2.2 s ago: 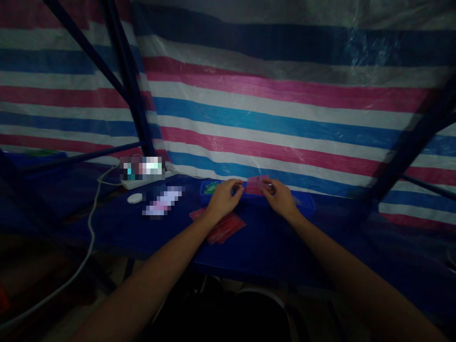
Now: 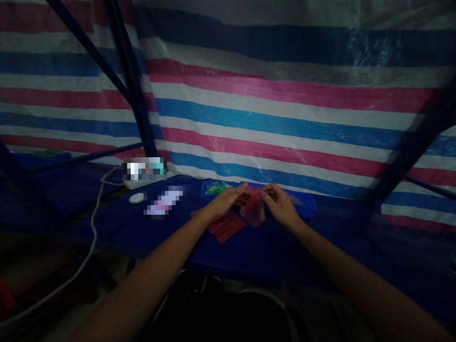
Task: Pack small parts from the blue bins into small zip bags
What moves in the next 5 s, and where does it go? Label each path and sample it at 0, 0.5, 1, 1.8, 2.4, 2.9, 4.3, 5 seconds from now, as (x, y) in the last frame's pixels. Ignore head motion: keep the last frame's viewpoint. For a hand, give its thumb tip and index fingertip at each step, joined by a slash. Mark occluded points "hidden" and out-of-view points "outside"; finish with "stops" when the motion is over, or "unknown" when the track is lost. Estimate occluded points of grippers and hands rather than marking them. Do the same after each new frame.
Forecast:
pink zip bag of small parts: (253, 208) (259, 207) (258, 201) (250, 198) (254, 195) (252, 194) (249, 200) (259, 190)
left hand: (247, 186)/(255, 199) (255, 203)/(255, 202) (253, 199)/(252, 196) (253, 197)/(257, 195) (255, 206)/(254, 203) (247, 188)/(248, 182) (253, 197)/(252, 180) (255, 201)/(255, 197)
right hand: (263, 193)/(263, 194) (261, 192)/(263, 186) (262, 194)/(264, 187) (264, 190)/(262, 188) (262, 193)/(264, 182) (259, 196)/(263, 183) (255, 202)/(255, 193) (264, 192)/(268, 189)

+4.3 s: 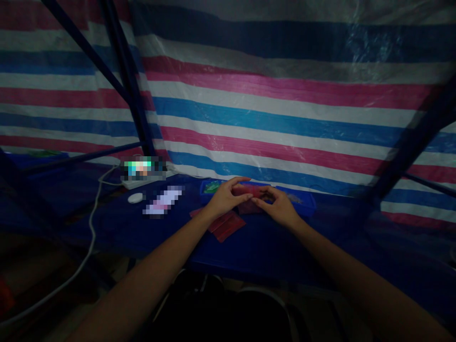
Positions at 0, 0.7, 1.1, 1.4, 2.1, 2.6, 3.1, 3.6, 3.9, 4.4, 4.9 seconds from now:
pink zip bag of small parts: (247, 199) (258, 189) (257, 193) (250, 199) (255, 185) (252, 189) stops
pink zip bag of small parts: (227, 225) (227, 225) (227, 225) (227, 225) (227, 225) (227, 225) (227, 225) (227, 225) (230, 216) (250, 191) (251, 198)
left hand: (252, 196)/(251, 179) (254, 200)/(254, 196) (252, 194)/(249, 178) (251, 194)/(251, 186) (240, 182)/(240, 175) (245, 193)/(249, 187) (248, 203)/(252, 192) (238, 192)/(249, 186) (243, 184)/(249, 185) (250, 192)/(249, 187) (251, 191)/(251, 190)
right hand: (254, 201)/(254, 192) (263, 191)/(267, 188) (262, 194)/(262, 190) (255, 202)/(254, 194) (270, 188)/(266, 183) (262, 194)/(255, 191) (255, 197)/(254, 194) (240, 229)/(232, 228) (248, 212)/(241, 211) (259, 193)/(257, 192) (260, 193)/(259, 190)

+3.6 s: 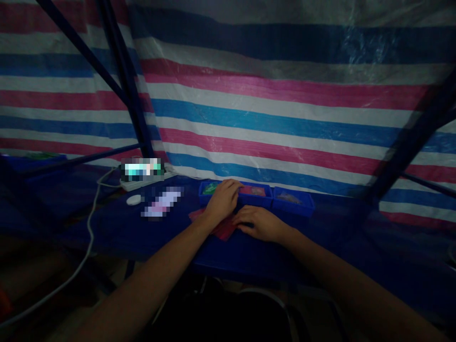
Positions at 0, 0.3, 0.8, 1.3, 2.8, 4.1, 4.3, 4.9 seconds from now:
pink zip bag of small parts: (225, 229) (229, 218) (248, 192) (249, 199) (249, 206) (252, 199) (251, 200) (262, 192)
left hand: (237, 193)/(248, 187) (241, 186)/(248, 186) (248, 193)/(248, 188) (249, 192)/(250, 191) unknown
right hand: (239, 230)/(231, 229) (246, 213)/(240, 212) (258, 194)/(256, 193) (259, 194)/(258, 191) (255, 200)/(253, 200) (266, 185)/(265, 182) (262, 190)/(263, 181) (271, 183)/(272, 177)

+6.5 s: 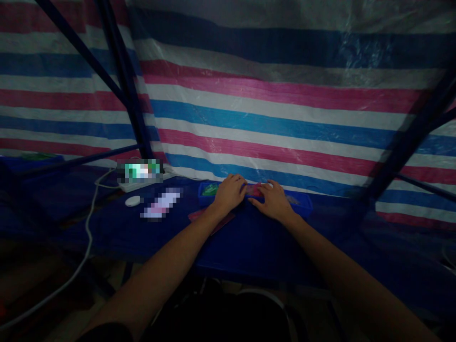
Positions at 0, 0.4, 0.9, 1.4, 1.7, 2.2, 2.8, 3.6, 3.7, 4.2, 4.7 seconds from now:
pink zip bag of small parts: (222, 222) (222, 222) (222, 222) (223, 224) (231, 220) (250, 202) (247, 205) (250, 202) (249, 200) (255, 203) (256, 206)
left hand: (247, 187)/(249, 185) (253, 200)/(260, 194) (237, 191)/(246, 184) (237, 187)/(243, 186) (239, 186)/(244, 187) (251, 201)/(253, 198) (249, 202)/(248, 199) (249, 202)/(248, 199) (249, 202)/(247, 198) (248, 199)/(248, 190) (253, 207)/(256, 204)
right hand: (251, 200)/(256, 189) (256, 201)/(257, 193) (234, 235)/(225, 223) (241, 227)/(235, 228) (251, 220)/(243, 219) (262, 194)/(261, 188) (253, 201)/(251, 193) (256, 198)/(258, 188) (258, 195)/(260, 187) stops

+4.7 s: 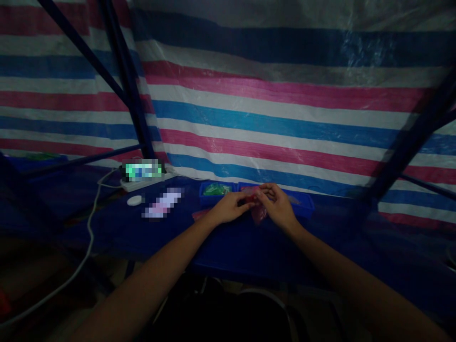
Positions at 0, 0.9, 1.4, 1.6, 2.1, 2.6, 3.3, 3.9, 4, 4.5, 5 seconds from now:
pink zip bag of small parts: (256, 205) (250, 202) (257, 197) (261, 191) (270, 182) (262, 186) (251, 191) stops
pink zip bag of small parts: (202, 217) (202, 217) (202, 217) (202, 217) (202, 217) (202, 217) (202, 217) (202, 217) (202, 217) (214, 222) (225, 227)
left hand: (254, 207)/(257, 203) (253, 204)/(254, 187) (254, 205)/(255, 192) (251, 200)/(251, 189) (242, 187)/(243, 185) (244, 190)/(246, 186) (244, 196)/(248, 194) (244, 198)/(248, 194) (243, 197)/(247, 193) (236, 190)/(245, 186) (241, 193)/(248, 190)
right hand: (259, 193)/(260, 189) (257, 196)/(256, 190) (261, 192)/(263, 183) (270, 186)/(271, 177) (273, 184)/(275, 176) unknown

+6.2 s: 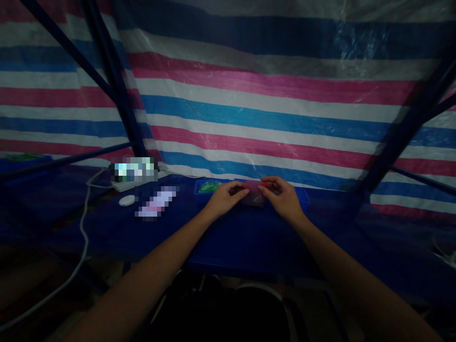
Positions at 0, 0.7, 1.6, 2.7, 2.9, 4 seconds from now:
left hand: (249, 192)/(249, 189) (248, 197)/(249, 190) (249, 194)/(251, 192) (256, 206)/(256, 199) (251, 195)/(255, 191) (249, 192)/(249, 188)
right hand: (259, 190)/(261, 182) (257, 195)/(257, 188) (265, 182)/(264, 184) (254, 193)/(255, 194) (260, 185)/(258, 188) (260, 187)/(263, 182)

